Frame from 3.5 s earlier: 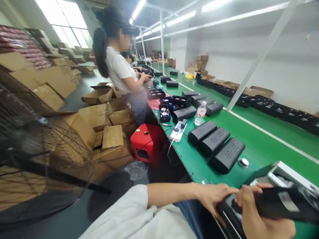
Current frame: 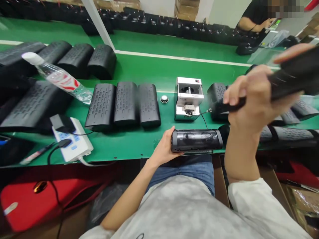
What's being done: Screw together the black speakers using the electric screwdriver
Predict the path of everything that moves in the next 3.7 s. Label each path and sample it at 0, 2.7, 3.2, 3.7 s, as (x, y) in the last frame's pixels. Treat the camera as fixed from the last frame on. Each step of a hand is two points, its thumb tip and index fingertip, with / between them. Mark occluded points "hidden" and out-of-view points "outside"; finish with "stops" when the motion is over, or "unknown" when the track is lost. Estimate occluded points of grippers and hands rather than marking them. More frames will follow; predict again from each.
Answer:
black electric screwdriver: (279, 81) hidden hidden (251, 107)

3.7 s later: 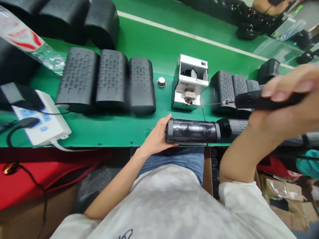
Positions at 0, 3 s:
black electric screwdriver: (272, 100) (299, 95)
left hand: (177, 145)/(171, 115) (169, 143)/(163, 116)
right hand: outside/(307, 89) outside

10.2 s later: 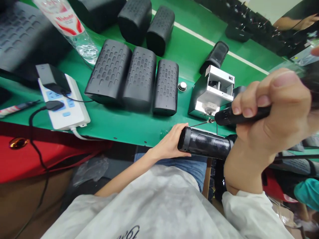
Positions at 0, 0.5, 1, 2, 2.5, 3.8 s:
black electric screwdriver: (274, 108) (220, 84) (306, 82) outside outside (317, 62)
black speaker with mesh grille: (205, 143) (199, 142) (201, 144) (206, 143) stops
left hand: (192, 157)/(191, 124) (189, 146)/(184, 124) (190, 150)/(187, 125) (190, 155)/(189, 124) stops
right hand: (273, 78)/(313, 47) (189, 97)/(207, 95) (236, 92)/(258, 67) (277, 69)/(307, 60) (291, 90)/outside (282, 57)/(303, 36)

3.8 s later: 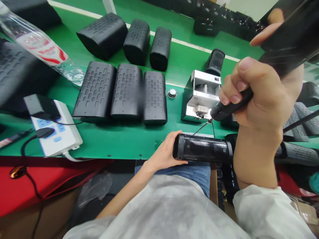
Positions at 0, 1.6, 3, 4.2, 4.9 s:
black electric screwdriver: (272, 66) outside (269, 94) (308, 93) (308, 90)
right hand: (236, 67)/(256, 41) outside (225, 98)/(247, 82) (304, 70)/(280, 66) (277, 85)/(308, 67)

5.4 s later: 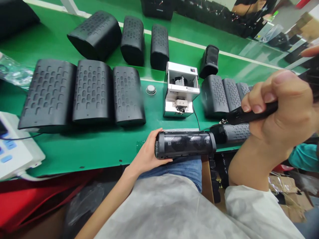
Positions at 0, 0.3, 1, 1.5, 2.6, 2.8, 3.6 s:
black electric screwdriver: (282, 103) (273, 96) (261, 107) (310, 58) outside outside (276, 101)
right hand: (274, 85)/(310, 53) (245, 93)/(268, 75) (227, 107)/(244, 102) (262, 49)/(303, 36) (293, 79)/outside (269, 87)/(293, 77) (250, 100)/(246, 102)

